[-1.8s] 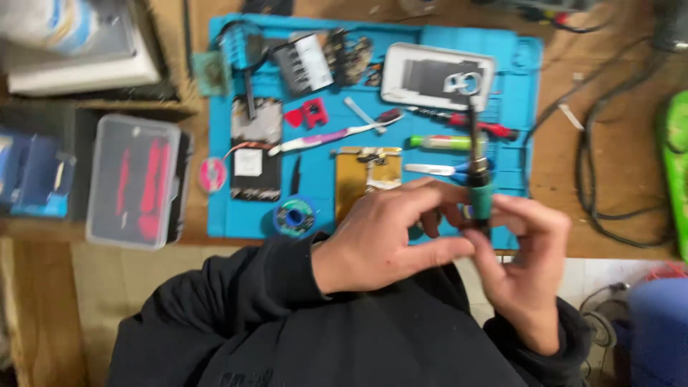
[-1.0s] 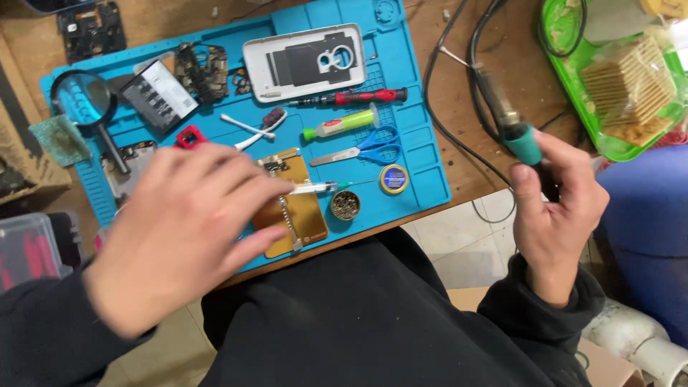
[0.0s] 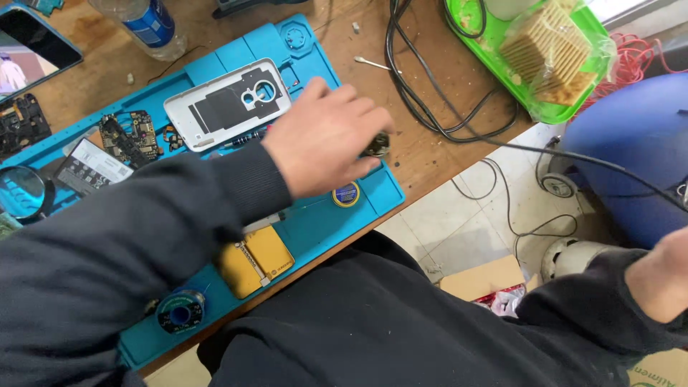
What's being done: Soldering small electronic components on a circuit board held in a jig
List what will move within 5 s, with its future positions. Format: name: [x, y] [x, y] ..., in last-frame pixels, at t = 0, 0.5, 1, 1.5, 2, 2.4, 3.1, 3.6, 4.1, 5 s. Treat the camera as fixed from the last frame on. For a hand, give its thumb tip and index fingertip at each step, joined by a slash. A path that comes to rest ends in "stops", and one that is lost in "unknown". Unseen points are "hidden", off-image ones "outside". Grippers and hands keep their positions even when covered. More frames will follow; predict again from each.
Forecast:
soldering iron with teal grip: [499, 127] [525, 126] [413, 118] [451, 102] [672, 180] outside [673, 104] [526, 116] [403, 97] [370, 95]
small brass tin of tip-cleaning wool: [375, 143] [381, 114] [366, 102] stops
left hand: [383, 163]/[387, 134] [383, 131]/[379, 99] [368, 123]/[350, 85] [338, 103]/[341, 83] [356, 68]/[359, 59] [446, 79]/[417, 59] [432, 96]/[418, 104] [440, 86]/[428, 93] [314, 262]/[306, 264] outside
right hand: [685, 206]/[671, 216] [521, 159]/[540, 150] [423, 142]/[437, 141] [459, 128]/[469, 125] [681, 165]/[647, 196] outside/[665, 197] [647, 141]/[652, 141] [510, 155]/[538, 131] [411, 129]/[423, 99] [383, 114]/[399, 100]

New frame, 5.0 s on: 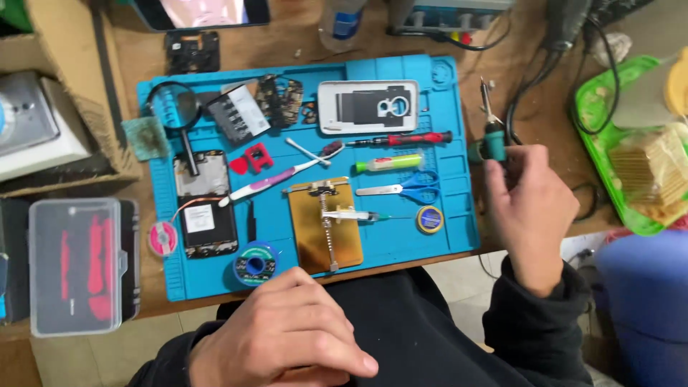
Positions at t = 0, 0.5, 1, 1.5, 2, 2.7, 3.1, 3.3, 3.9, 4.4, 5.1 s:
left hand: [350, 369]/[373, 365] [362, 348]/[374, 341] [371, 334]/[379, 334] [367, 328]/[377, 327] [368, 329]/[379, 325] [359, 352]/[385, 345] [358, 356]/[367, 347] [366, 332]/[363, 323] [366, 318]/[362, 315] [368, 305]/[372, 298] [361, 306]/[367, 298]
right hand: [493, 164]/[512, 157] [494, 163]/[511, 158] [488, 169]/[509, 167] [483, 152]/[513, 148] [483, 152]/[514, 139] [442, 264]/[440, 255] [483, 258]/[482, 252] [469, 255]/[473, 249] [443, 259]/[439, 248] [512, 169]/[563, 130] [476, 154]/[526, 101]

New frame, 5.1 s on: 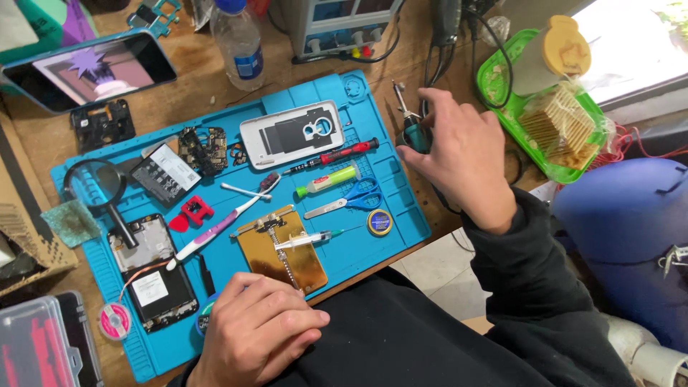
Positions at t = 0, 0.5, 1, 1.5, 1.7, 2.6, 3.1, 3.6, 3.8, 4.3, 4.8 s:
soldering iron with teal grip: [415, 135] [415, 133] [422, 135] [481, 128] [494, 123] hidden hidden [616, 60] [573, 54] [628, 98] outside
small brass tin of tip-cleaning wool: [402, 140] [402, 140] [406, 139] [459, 132] [470, 127] hidden hidden hidden [542, 66] [583, 98] [634, 144]
left hand: [318, 328]/[325, 319] [315, 323]/[321, 314] [314, 321]/[321, 312] [320, 318]/[325, 311] [325, 319]/[330, 312] [332, 320]/[335, 311] [330, 311]/[333, 304] [335, 316]/[337, 310] [328, 336]/[327, 328] [279, 336]/[288, 298] [428, 123]/[468, 105]
right hand: [400, 151]/[426, 95] [404, 147]/[432, 118] [409, 147]/[441, 125] [462, 144]/[497, 126] [475, 138]/[512, 118] unknown

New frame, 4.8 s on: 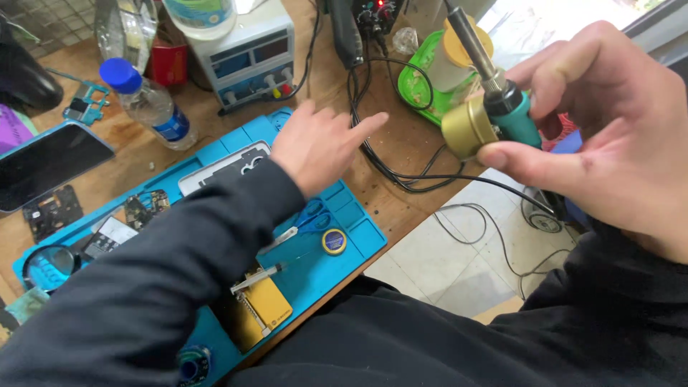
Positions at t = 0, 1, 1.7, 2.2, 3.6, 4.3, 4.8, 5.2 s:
soldering iron with teal grip: [516, 120] [539, 146] [508, 164] [509, 171] [680, 149] [661, 147] [640, 146] [594, 133]
small brass tin of tip-cleaning wool: [469, 128] [492, 153] [476, 166] [479, 169] [647, 143] [624, 141] [598, 140] [554, 128]
thick black looped cable: [387, 172] [387, 172] [387, 172] [387, 172] [309, 74] [345, 204] [343, 215] [343, 215]
left hand: [349, 139]/[381, 115] [357, 204]/[345, 217] [398, 266]/[384, 277] [402, 173]/[402, 181] [301, 89]/[310, 82] [326, 170]/[325, 176] [345, 150]/[337, 154] [381, 167]/[375, 182]
right hand: [483, 152]/[543, 103] [502, 176]/[561, 126] [484, 184]/[529, 159] [486, 185]/[529, 167] [657, 161]/[652, 167] unknown

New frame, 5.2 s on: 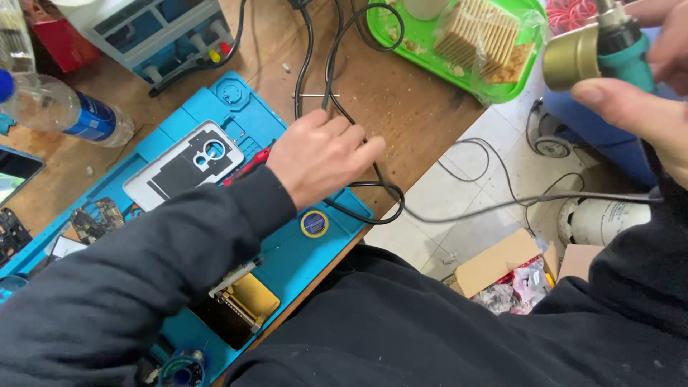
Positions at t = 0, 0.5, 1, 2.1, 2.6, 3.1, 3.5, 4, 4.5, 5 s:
soldering iron with teal grip: [626, 62] [627, 65] [639, 64] [653, 74] [644, 80] [633, 85] [476, 86] [374, 109] [343, 102] [320, 109]
small brass tin of tip-cleaning wool: [571, 60] [569, 58] [584, 57] [613, 55] [555, 65] [494, 76] [443, 85] [356, 103] [314, 108] [295, 120]
thick black looped cable: [355, 204] [355, 204] [355, 204] [352, 174] [341, 176] [347, 176] [360, 128] [351, 150] [415, 142] [417, 136]
left hand: [359, 135]/[354, 154] [388, 203]/[393, 214] [333, 127]/[330, 134] [301, 118]/[295, 66] [301, 117]/[321, 100] [329, 149]/[336, 152] [297, 119]/[307, 97] [335, 149]/[337, 84] [404, 225]/[415, 157] [415, 204]/[427, 124]
right hand: [581, 87]/[636, 73] [582, 86]/[618, 76] [599, 90]/[641, 68] [616, 98]/[605, 104] unknown

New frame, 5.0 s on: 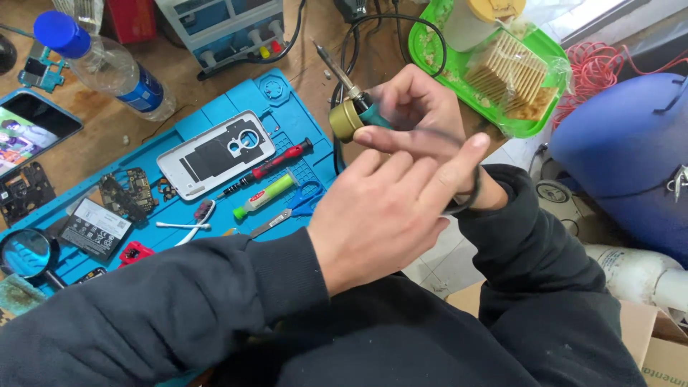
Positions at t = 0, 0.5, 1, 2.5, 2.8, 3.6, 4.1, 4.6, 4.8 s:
soldering iron with teal grip: [372, 114] [365, 104] [368, 93] [346, 132] [264, 104] hidden hidden [466, 122] [477, 116]
small brass tin of tip-cleaning wool: [346, 120] [341, 113] [341, 99] [318, 151] [238, 129] outside [225, 133] [427, 143] [423, 137]
thick black looped cable: [462, 151] [445, 150] [483, 163] [450, 154] [464, 155] [439, 226] stops
left hand: [447, 215]/[477, 140] [480, 225]/[466, 218] [460, 243]/[454, 250] [360, 158]/[346, 134] [293, 128]/[289, 122] unknown
right hand: [359, 136]/[391, 114] [355, 128]/[388, 109] [359, 115]/[386, 96] [392, 129]/[390, 123] [389, 136]/[371, 127] [387, 203]/[385, 131] [481, 177]/[474, 163] [469, 173]/[488, 109] [480, 154]/[497, 110]

